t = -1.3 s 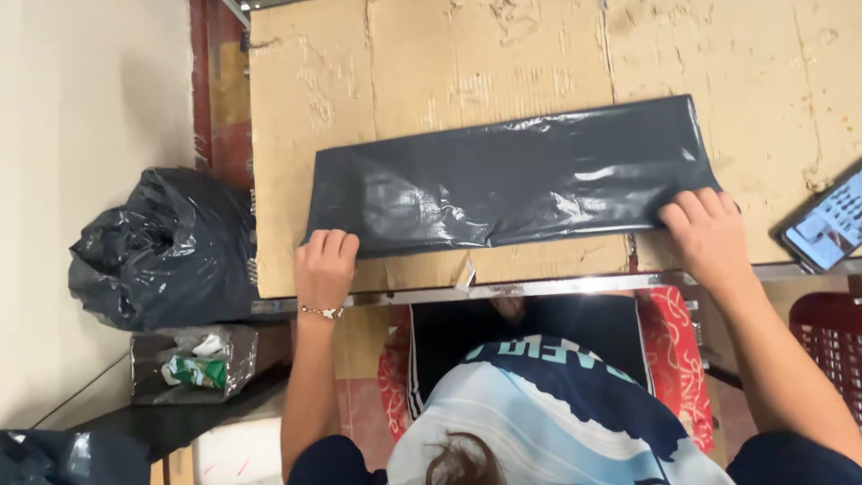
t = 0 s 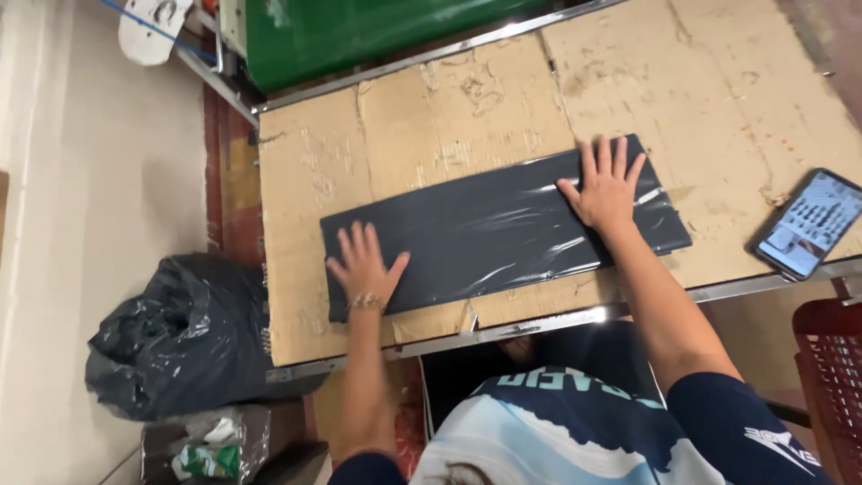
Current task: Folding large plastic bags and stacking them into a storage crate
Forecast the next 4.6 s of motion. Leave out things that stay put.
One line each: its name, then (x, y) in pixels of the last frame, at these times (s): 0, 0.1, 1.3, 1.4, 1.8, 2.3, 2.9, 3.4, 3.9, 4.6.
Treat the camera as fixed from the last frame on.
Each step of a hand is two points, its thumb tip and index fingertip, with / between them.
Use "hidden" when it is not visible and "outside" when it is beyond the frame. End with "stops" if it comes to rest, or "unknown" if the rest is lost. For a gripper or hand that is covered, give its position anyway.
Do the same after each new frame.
black plastic bag: (498, 229) (498, 229) (555, 226) (557, 228) (541, 240) (558, 237) (543, 241) (542, 230) (549, 240) (596, 297)
left hand: (411, 257)/(375, 225) (412, 287)/(378, 248) (501, 214)/(481, 218) (522, 195)/(500, 191) (477, 220)/(474, 188) (537, 173)/(521, 159) (535, 171)/(521, 153) (584, 282)/(544, 218) (537, 177)/(528, 169) (499, 274)/(494, 264)
right hand: (553, 184)/(580, 144) (547, 198)/(574, 157) (617, 255)/(616, 241) (631, 227)/(632, 210) (620, 185)/(627, 168) (631, 242)/(627, 231) (566, 209)/(585, 169) (605, 205)/(611, 175) (598, 213)/(632, 173) (640, 308)/(673, 283)

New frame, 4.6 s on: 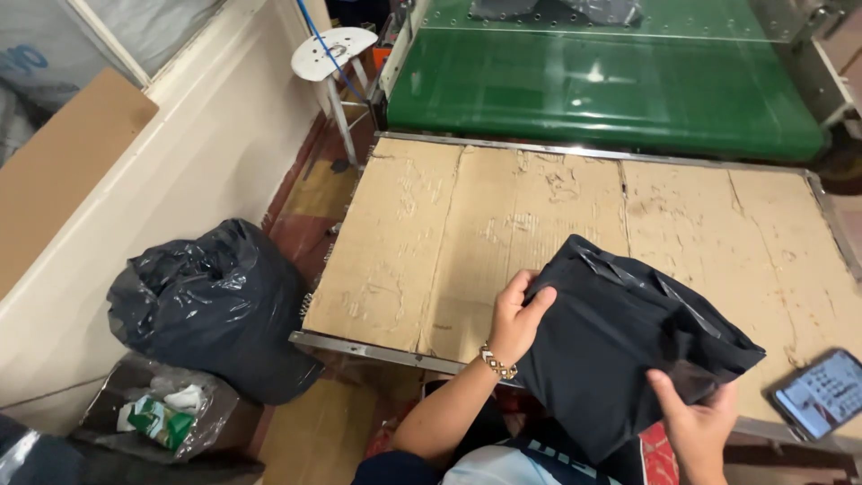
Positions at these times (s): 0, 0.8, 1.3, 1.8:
black plastic bag: (622, 344) outside outside outside
left hand: (552, 289)/(547, 284) (682, 438)/(693, 436) (618, 412)/(624, 412) (680, 442)/(682, 442)

